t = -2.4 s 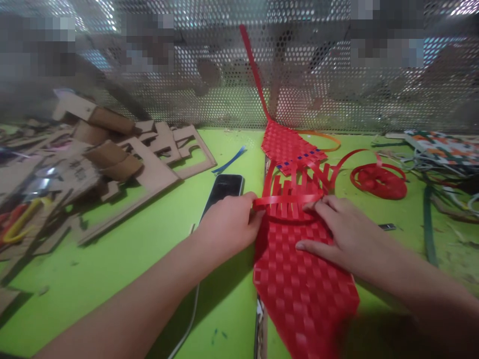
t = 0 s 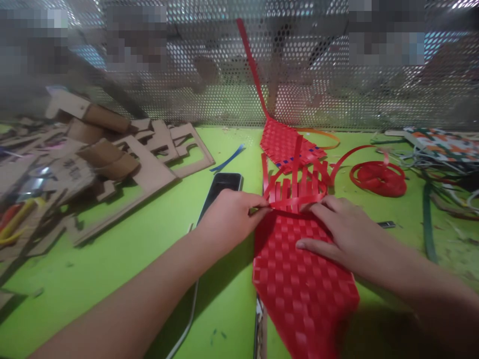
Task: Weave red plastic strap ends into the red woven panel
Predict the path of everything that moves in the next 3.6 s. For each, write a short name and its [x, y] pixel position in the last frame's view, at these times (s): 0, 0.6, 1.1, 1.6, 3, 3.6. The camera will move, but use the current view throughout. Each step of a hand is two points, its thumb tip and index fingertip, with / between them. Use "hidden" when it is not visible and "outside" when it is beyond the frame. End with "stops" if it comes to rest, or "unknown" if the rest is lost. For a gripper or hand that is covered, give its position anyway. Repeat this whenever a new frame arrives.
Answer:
left hand: [266, 208]/[268, 212] [265, 226]/[267, 224] [265, 213]/[268, 216] [270, 222]/[267, 218] [269, 234]/[278, 220] [266, 234]/[276, 228]
right hand: [298, 238]/[303, 213] [301, 237]/[296, 222] [313, 231]/[288, 220] [318, 227]/[298, 223] [316, 218]/[297, 220] [319, 219]/[302, 219]

